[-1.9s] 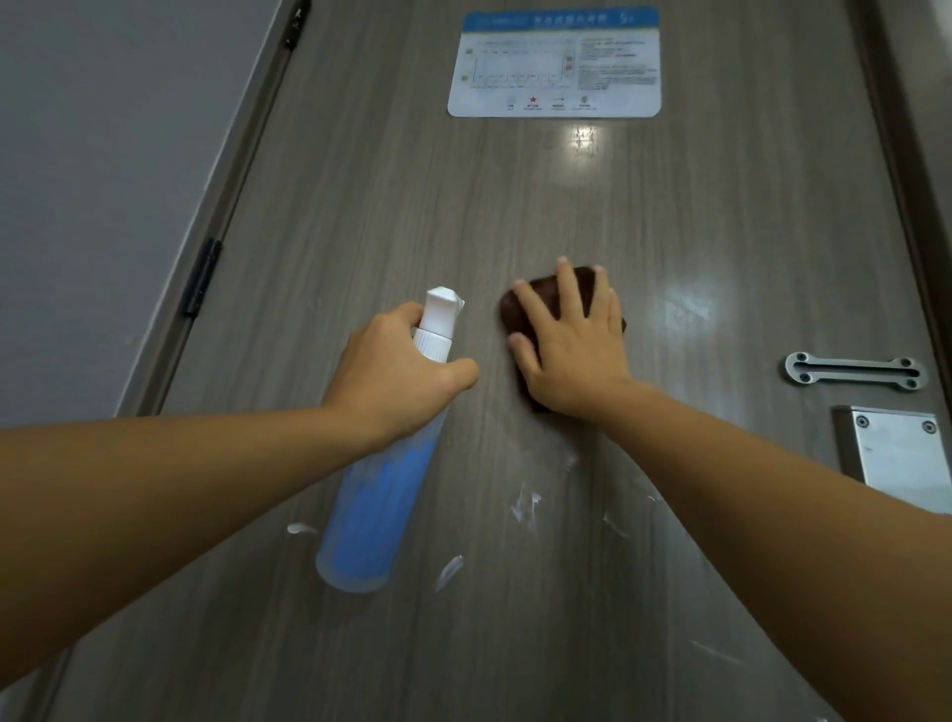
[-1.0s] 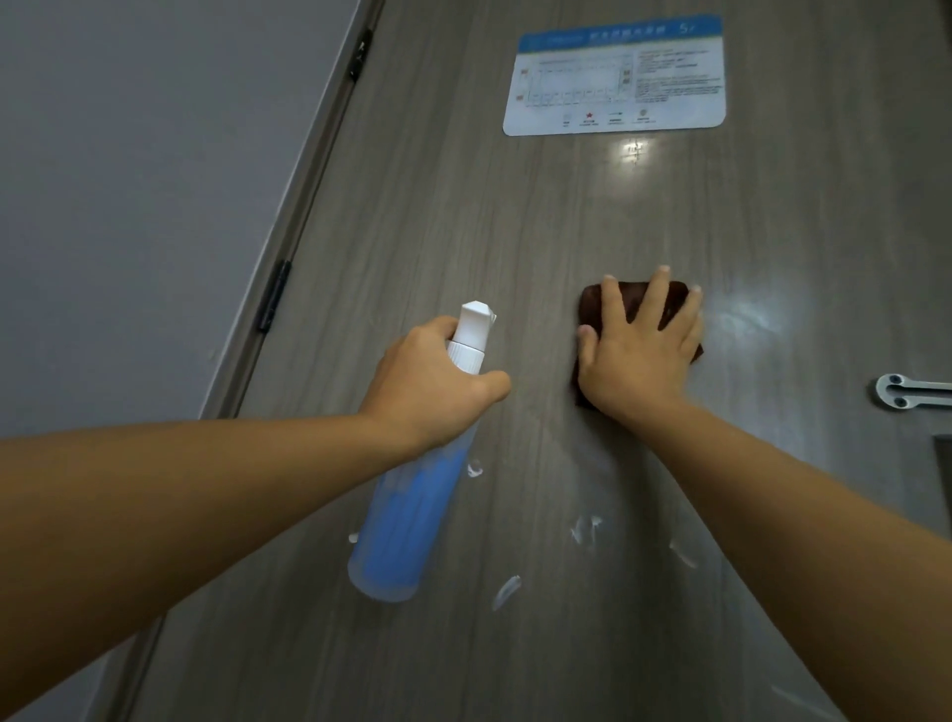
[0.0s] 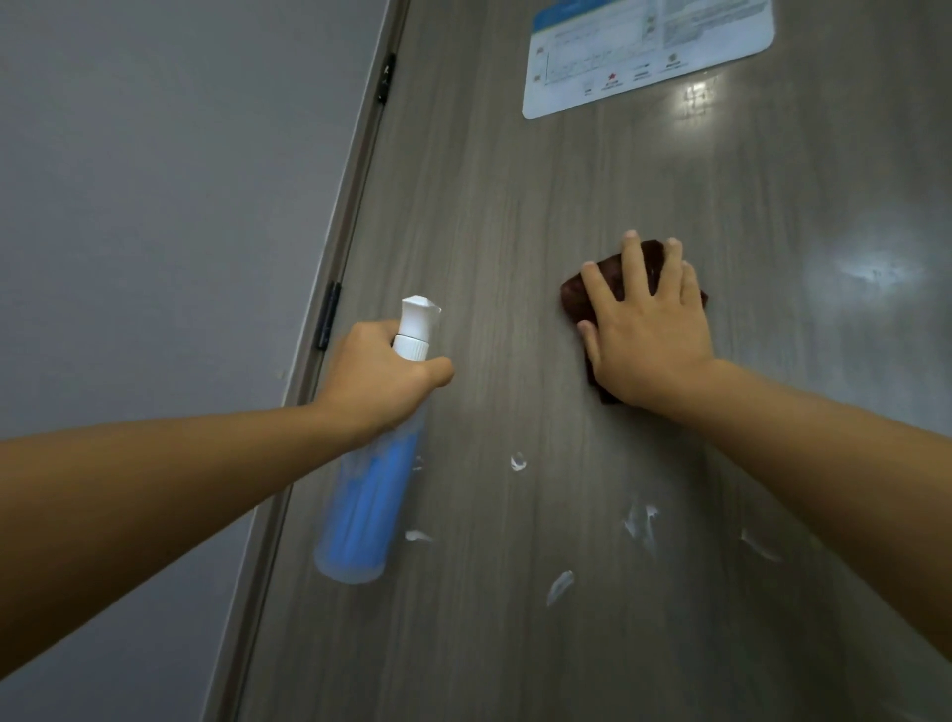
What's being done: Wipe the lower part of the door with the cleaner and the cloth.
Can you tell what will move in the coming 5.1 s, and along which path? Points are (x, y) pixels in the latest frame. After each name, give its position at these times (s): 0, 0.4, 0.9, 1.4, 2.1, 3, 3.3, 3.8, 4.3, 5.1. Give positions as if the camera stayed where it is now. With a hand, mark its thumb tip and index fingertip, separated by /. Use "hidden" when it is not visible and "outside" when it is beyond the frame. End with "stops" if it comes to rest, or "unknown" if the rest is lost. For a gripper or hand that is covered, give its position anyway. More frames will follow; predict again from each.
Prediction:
spray bottle with blue cleaner: (384, 444) (325, 431) (307, 412) (241, 424) (232, 432) (238, 428) (237, 427) (246, 424) (239, 420) (247, 422)
dark brown cloth: (632, 313) (625, 330) (549, 343) (514, 309) (457, 371) (513, 324) (470, 316) (513, 313) (486, 364) (481, 357)
left hand: (446, 368)/(409, 374) (381, 355)/(358, 359) (354, 343)/(341, 354) (282, 353)/(300, 354) (276, 363)/(289, 359) (284, 359)/(288, 360) (281, 357)/(278, 360) (287, 354)/(287, 355) (279, 352)/(280, 354) (287, 355)/(295, 351)
right hand: (581, 318)/(597, 256) (581, 333)/(592, 283) (509, 345)/(521, 299) (473, 306)/(489, 267) (431, 383)/(427, 354) (478, 327)/(485, 293) (432, 320)/(440, 285) (474, 310)/(488, 279) (459, 374)/(459, 335) (454, 364)/(456, 327)

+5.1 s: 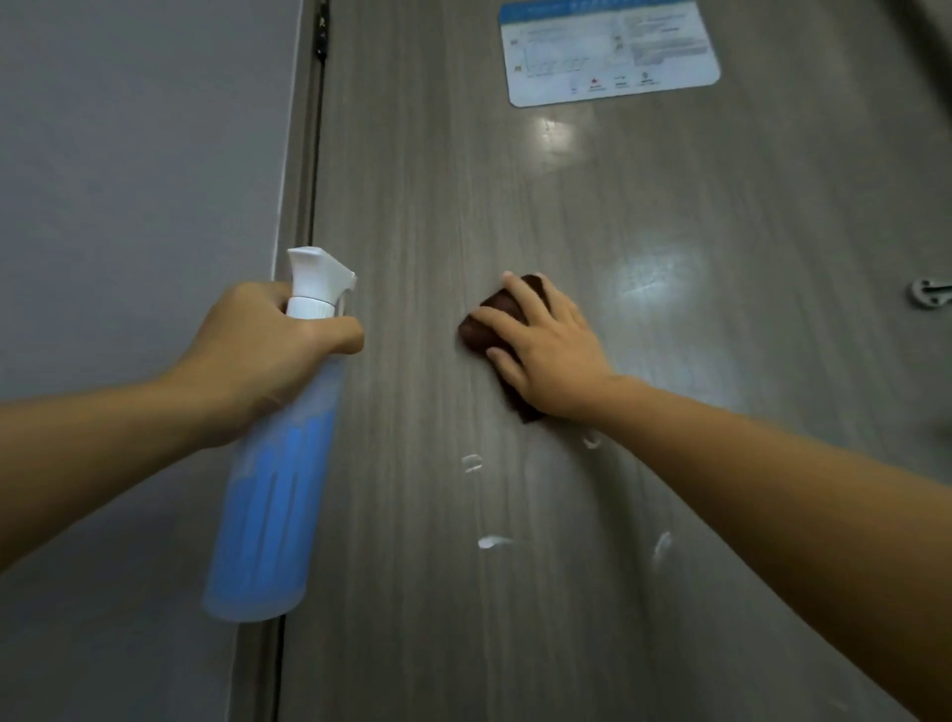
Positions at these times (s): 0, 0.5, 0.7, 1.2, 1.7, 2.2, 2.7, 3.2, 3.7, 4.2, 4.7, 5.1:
spray bottle with blue cleaner: (287, 439) (293, 445) (293, 450) (270, 476) (247, 478) (252, 463) (256, 487) (357, 610) (396, 639) (329, 622) (319, 593) (320, 603)
dark brown cloth: (522, 341) (677, 315) (637, 311) (469, 328) (394, 433) (411, 432) (418, 407) (551, 348) (533, 366) (499, 534) (501, 465) (508, 436)
left hand: (357, 342)/(330, 342) (366, 346)/(338, 346) (365, 351)/(343, 349) (339, 373)/(311, 380) (309, 369)/(273, 382) (310, 360)/(274, 374) (325, 384)/(293, 391) (426, 498)/(394, 508) (458, 522)/(431, 521) (403, 507)/(370, 512) (389, 486)/(350, 492) (393, 492)/(356, 498)
right hand: (494, 350)/(485, 312) (636, 297)/(650, 266) (596, 298)/(608, 261) (429, 335)/(423, 294) (367, 468)/(332, 446) (386, 466)/(348, 447) (388, 431)/(349, 414) (524, 352)/(505, 318) (495, 372)/(483, 333) (480, 568)/(443, 524) (471, 494)/(453, 440) (485, 458)/(467, 412)

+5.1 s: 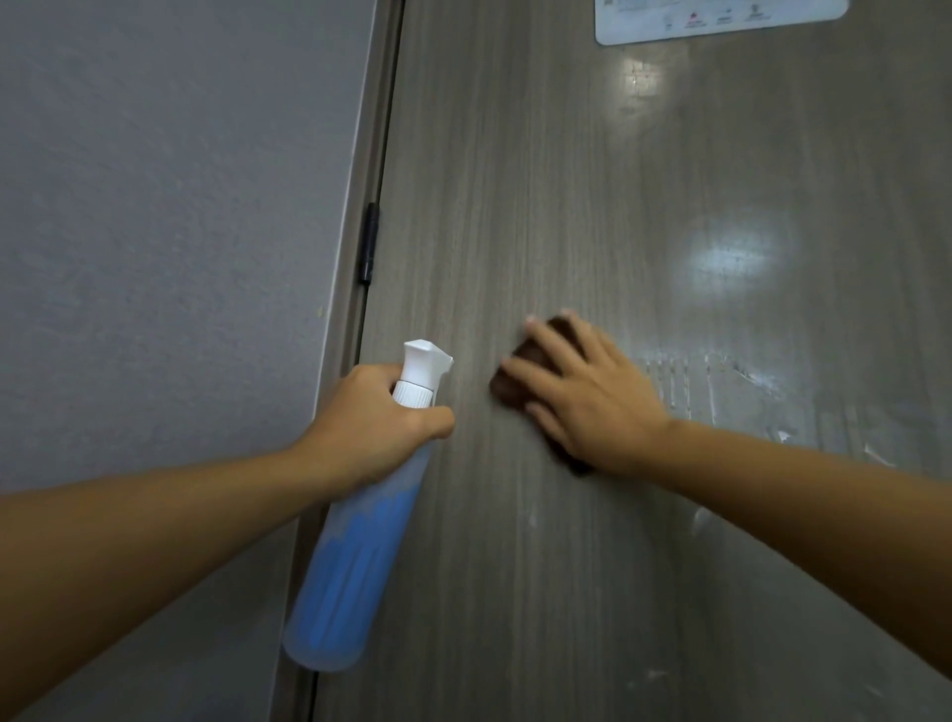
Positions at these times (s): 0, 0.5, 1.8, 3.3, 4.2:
spray bottle with blue cleaner: (373, 508) (370, 505) (382, 514) (746, 585) outside
dark brown cloth: (558, 387) (528, 476) (551, 334) outside outside
left hand: (444, 421)/(411, 422) (440, 418)/(402, 419) (450, 420)/(413, 425) (808, 476)/(750, 478) outside
right hand: (533, 405)/(519, 361) (504, 512)/(480, 453) (516, 335)/(514, 290) (948, 392)/(944, 330) outside

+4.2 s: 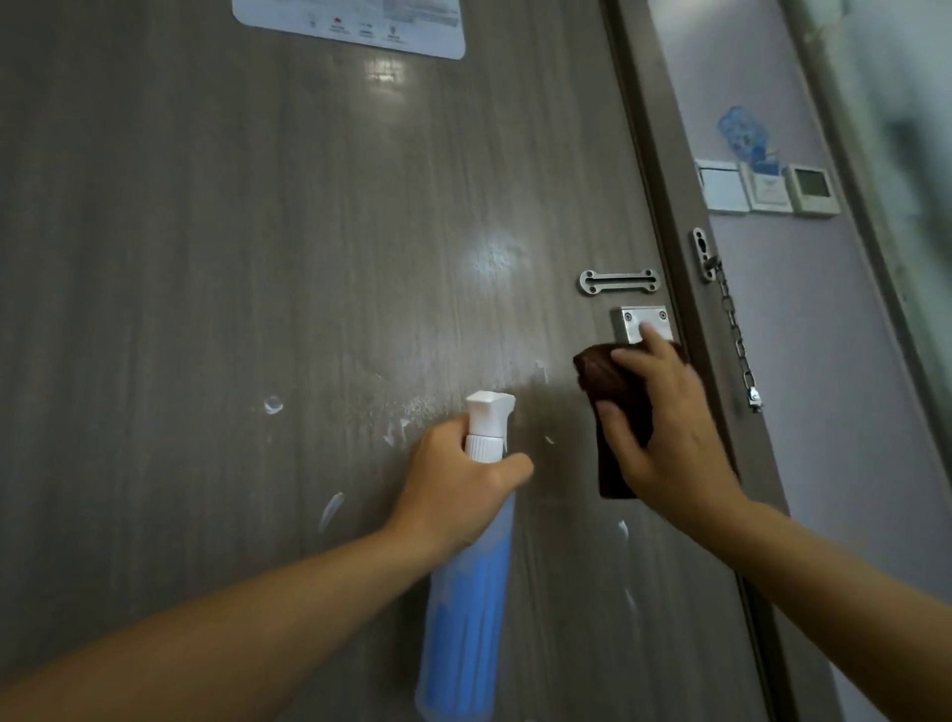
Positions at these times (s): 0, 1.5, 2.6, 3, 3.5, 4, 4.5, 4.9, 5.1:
spray bottle with blue cleaner: (472, 563) (357, 553) (115, 539) (121, 540) (126, 536) (124, 539) (127, 543) (135, 537) (135, 539)
dark brown cloth: (632, 412) (568, 415) (512, 409) (501, 395) (455, 404) (406, 473) (370, 459) (345, 413) (338, 419)
left hand: (525, 467)/(498, 467) (415, 449)/(392, 450) (166, 439)/(187, 426) (172, 437)/(202, 424) (177, 436)/(204, 422) (172, 434)/(199, 422) (179, 431)/(204, 420) stops
right hand: (600, 408)/(614, 358) (535, 413)/(557, 367) (478, 411)/(498, 364) (464, 390)/(484, 346) (421, 401)/(437, 353) (384, 493)/(368, 438) (339, 486)/(330, 424) (309, 422)/(317, 368) (298, 435)/(304, 376)

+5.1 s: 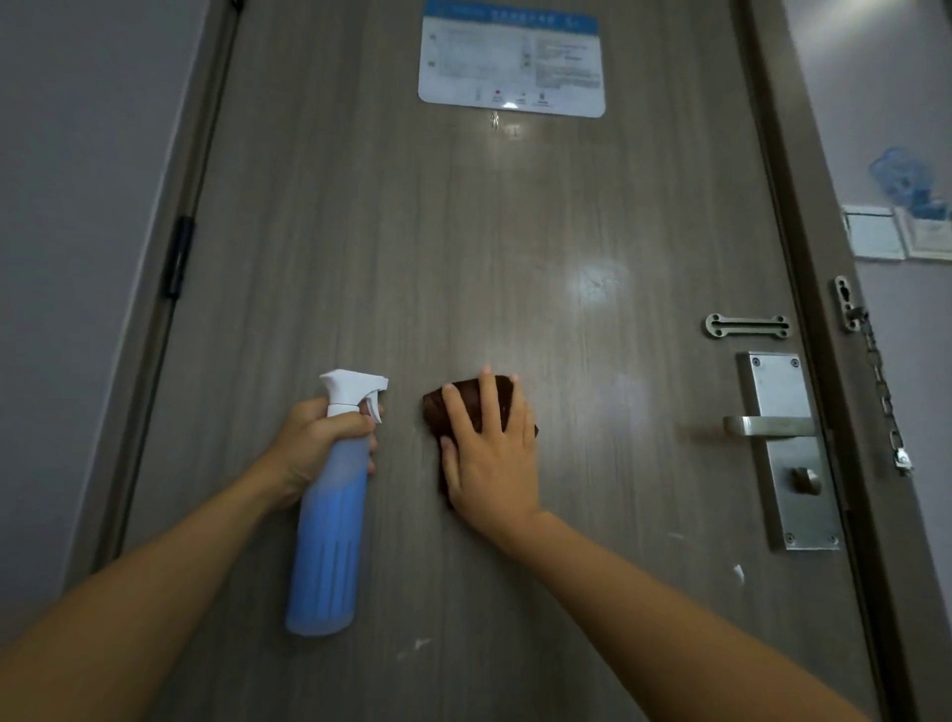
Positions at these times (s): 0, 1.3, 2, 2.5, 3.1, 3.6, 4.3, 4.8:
spray bottle with blue cleaner: (335, 505) (330, 504) (275, 498) (208, 476) (151, 457) (75, 507) (24, 569) (22, 577)
dark brown cloth: (479, 430) (476, 376) (441, 363) (394, 388) (400, 343) (325, 379) (214, 486) (206, 502)
left hand: (371, 427)/(378, 420) (365, 428)/(371, 422) (314, 411)/(317, 413) (267, 392)/(256, 397) (210, 380)/(207, 381) (141, 418)/(132, 420) (108, 466)/(94, 461) (118, 473)/(97, 467)
right hand: (447, 440)/(454, 391) (447, 374)/(455, 335) (407, 368)/(414, 327) (366, 406)/(358, 366) (360, 345)/(375, 301) (296, 399)/(292, 357) (187, 517)/(156, 474) (187, 543)/(149, 505)

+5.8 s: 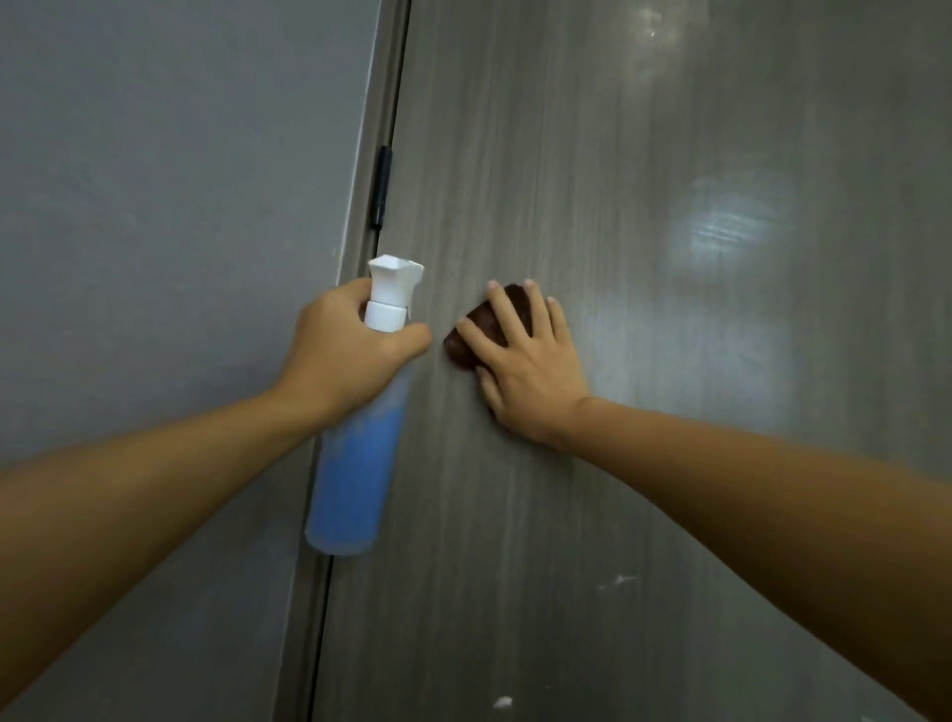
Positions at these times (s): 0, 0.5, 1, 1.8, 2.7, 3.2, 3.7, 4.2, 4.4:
spray bottle with blue cleaner: (366, 409) (427, 444) (498, 475) (635, 499) (756, 527) (791, 537) (843, 570) (847, 592) (829, 589)
dark brown cloth: (504, 348) (584, 356) (697, 378) (750, 422) (922, 432) outside outside outside (944, 503)
left hand: (418, 330)/(390, 332) (481, 365)/(446, 367) (555, 402)/(518, 400) (686, 420)/(654, 416) (816, 446)/(768, 444) (852, 452)/(806, 450) (902, 482)/(851, 480) (906, 507)/(856, 504) (885, 501)/(845, 500)
right hand: (480, 371)/(469, 321) (564, 373)/(551, 328) (677, 387)/(676, 338) (724, 435)/(709, 383) (888, 433)/(889, 377) (932, 474)/(930, 409) outside outside (901, 501)/(919, 442)

